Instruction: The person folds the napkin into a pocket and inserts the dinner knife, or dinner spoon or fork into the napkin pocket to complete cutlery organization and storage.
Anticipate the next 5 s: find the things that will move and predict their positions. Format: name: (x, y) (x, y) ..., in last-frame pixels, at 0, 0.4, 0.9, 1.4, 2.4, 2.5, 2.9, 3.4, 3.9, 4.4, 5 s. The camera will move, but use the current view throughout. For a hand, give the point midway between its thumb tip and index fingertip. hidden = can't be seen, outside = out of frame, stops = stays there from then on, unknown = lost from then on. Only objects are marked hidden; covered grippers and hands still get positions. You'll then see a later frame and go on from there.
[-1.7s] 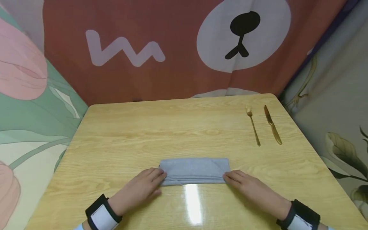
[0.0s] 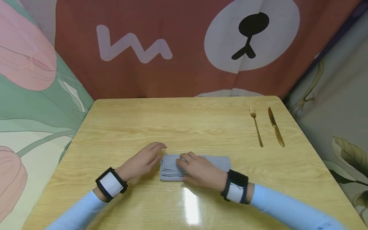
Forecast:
left hand: (166, 153) (161, 160) (171, 171) (168, 172) (167, 169) (167, 169) (168, 168) (170, 168) (183, 171) (181, 172) (173, 169)
right hand: (181, 172) (175, 167) (177, 163) (173, 169) (176, 182) (176, 182) (176, 182) (183, 179) (220, 173) (226, 175) (233, 173)

